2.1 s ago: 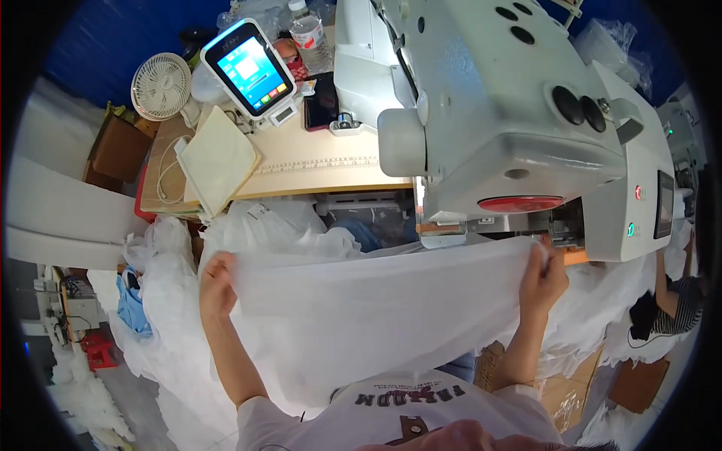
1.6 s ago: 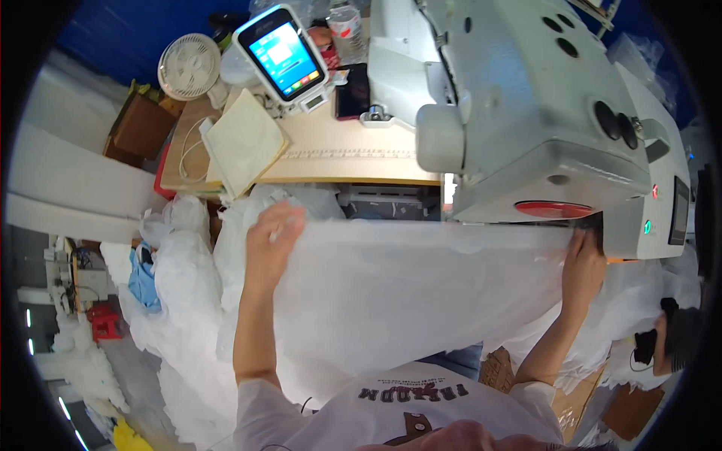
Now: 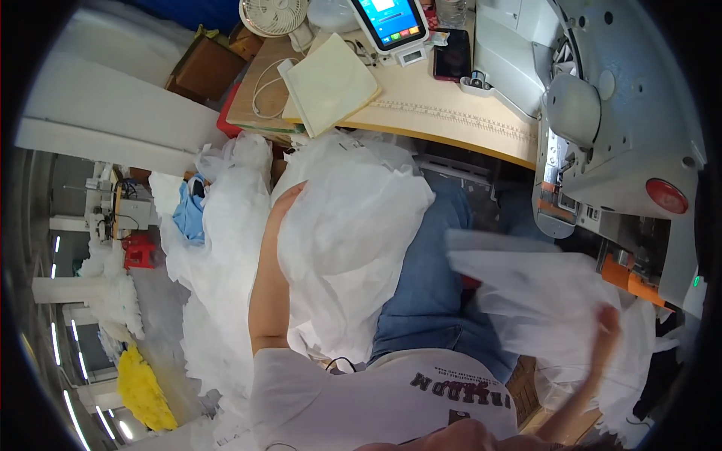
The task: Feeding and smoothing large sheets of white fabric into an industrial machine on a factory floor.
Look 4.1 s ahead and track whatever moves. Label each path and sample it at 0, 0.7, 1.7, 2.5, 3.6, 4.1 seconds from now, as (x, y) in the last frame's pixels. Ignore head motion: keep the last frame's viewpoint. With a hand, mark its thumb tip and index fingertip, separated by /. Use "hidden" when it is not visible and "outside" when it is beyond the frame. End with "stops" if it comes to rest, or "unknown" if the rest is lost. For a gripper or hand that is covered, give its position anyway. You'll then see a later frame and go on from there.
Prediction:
sheer white fabric sheet: (541, 295) (564, 301) hidden hidden hidden hidden
sheer white fabric sheet: (350, 231) (352, 232) (480, 274) (470, 245) (449, 278) (485, 260)
left hand: (308, 182)/(319, 173) (309, 272)/(307, 257) (438, 241)/(441, 232) (377, 205)/(374, 202) (291, 197)/(296, 191) (339, 182)/(330, 192)
right hand: (598, 318)/(601, 306) (421, 216)/(415, 203) (593, 254)/(598, 248) (572, 221)/(567, 221) (605, 269)/(614, 267) (633, 246)/(634, 252)

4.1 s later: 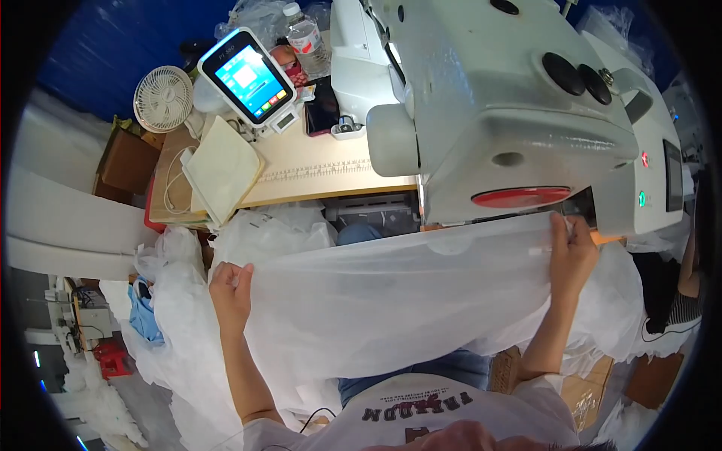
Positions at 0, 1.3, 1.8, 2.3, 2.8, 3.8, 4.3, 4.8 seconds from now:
sheer white fabric sheet: (395, 299) (337, 307) (394, 340) (427, 315) (419, 336) (411, 356) (423, 365) (384, 327)
left hand: (247, 263)/(243, 275) (202, 269)/(199, 268) (236, 265)/(234, 264) (280, 254)/(271, 266) (261, 302)/(259, 300) (245, 292)/(248, 292) (276, 272)/(271, 280) (285, 294)/(284, 295)
right hand: (560, 218)/(564, 222) (474, 233)/(484, 218) (557, 250)/(556, 242) (563, 206)/(571, 210) (567, 217)/(575, 205) (523, 272)/(524, 270) (552, 220)/(557, 223) (571, 199)/(577, 208)

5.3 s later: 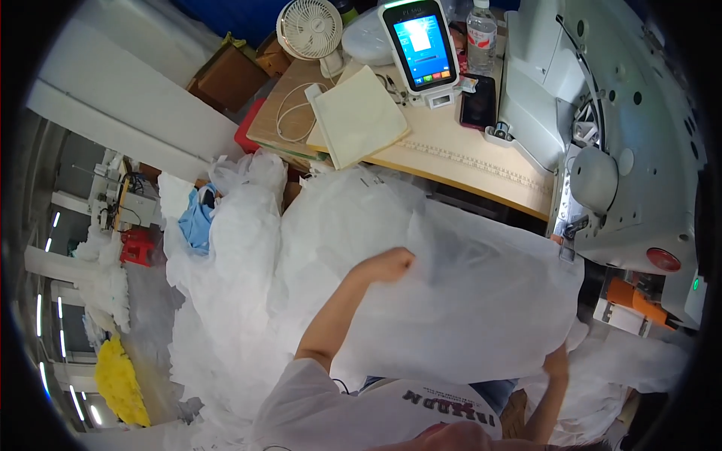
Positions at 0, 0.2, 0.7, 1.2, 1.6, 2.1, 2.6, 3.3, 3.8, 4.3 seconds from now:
sheer white fabric sheet: (479, 299) (477, 300) (555, 342) (592, 349) (592, 349) (592, 349) (592, 349) hidden hidden hidden
sheer white fabric sheet: hidden hidden (369, 248) (353, 266) (404, 317) (493, 322) (473, 317) (453, 310) (459, 289) (453, 289)
left hand: (408, 266)/(408, 264) (386, 256)/(386, 261) (349, 232)/(328, 217) (342, 302)/(347, 300) (314, 300)/(313, 293) (468, 325)/(474, 313) (437, 289)/(438, 285) (397, 225)/(394, 231) (372, 228)/(370, 221) (295, 219)/(291, 202)
right hand: (556, 344)/(568, 328) (539, 348)/(546, 333) (625, 395)/(633, 386) (407, 280)/(399, 251) (492, 349)/(484, 342) (566, 325)/(574, 317) (537, 330)/(544, 314) (558, 319)/(559, 310) (582, 270)/(585, 268) (586, 282)/(588, 277)

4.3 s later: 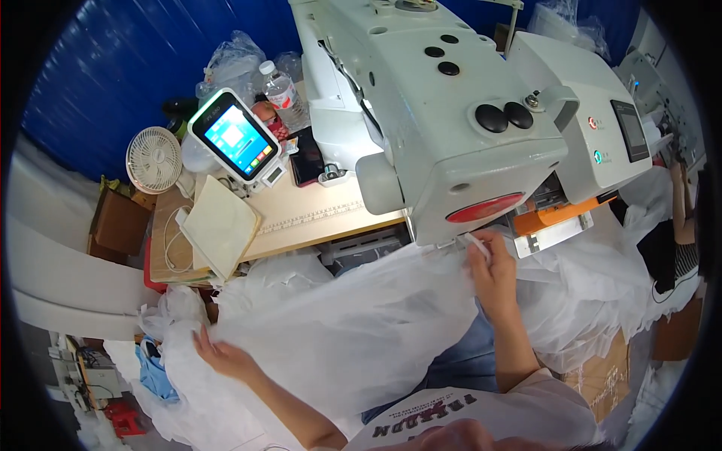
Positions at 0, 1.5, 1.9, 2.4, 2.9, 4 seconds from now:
sheer white fabric sheet: (355, 333) (403, 315) (397, 320) (373, 345) (400, 337) (410, 317)
left hand: (214, 343)/(204, 331) (262, 314)/(259, 317) (253, 337)/(252, 339) (237, 362)/(237, 367) (266, 309)/(268, 307) (295, 336)/(288, 327)
right hand: (476, 245)/(476, 240) (539, 207)/(544, 191) (541, 215)/(548, 196) (456, 252)/(470, 236) (529, 264)/(528, 265) (540, 211)/(546, 194)

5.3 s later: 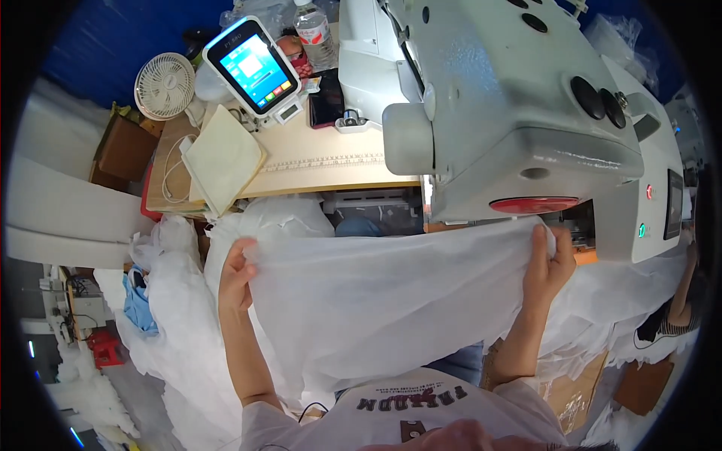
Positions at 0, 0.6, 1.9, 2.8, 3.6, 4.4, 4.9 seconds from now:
sheer white fabric sheet: (389, 299) (407, 292) hidden (570, 303) stops
sheer white fabric sheet: hidden hidden (266, 300) (407, 309) (378, 301) (353, 270) (336, 283)
left hand: (262, 256)/(262, 258) (306, 274)/(307, 275) (247, 289)/(245, 280) (318, 278)/(322, 273) (338, 260)/(344, 250) (240, 271)/(238, 266) (191, 296)/(183, 292)
right hand: (541, 232)/(543, 233) (561, 214)/(567, 208) unknown

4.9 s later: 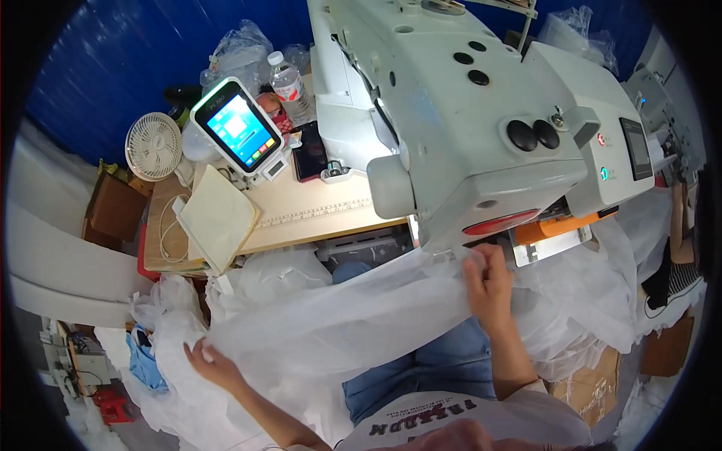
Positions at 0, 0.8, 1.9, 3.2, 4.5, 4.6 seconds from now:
sheer white fabric sheet: (344, 321) (389, 335) (378, 317) (393, 315) (352, 325) (355, 324)
left hand: (202, 348)/(194, 344) (231, 318)/(229, 312) (252, 394)/(250, 395) (279, 307)/(277, 312) (213, 349)/(215, 347) (211, 343)/(213, 342)
right hand: (466, 260)/(477, 250) (541, 269)/(538, 265) (525, 229)/(533, 211) (532, 239)/(538, 240) (466, 254)/(482, 234) (464, 254)/(479, 235)

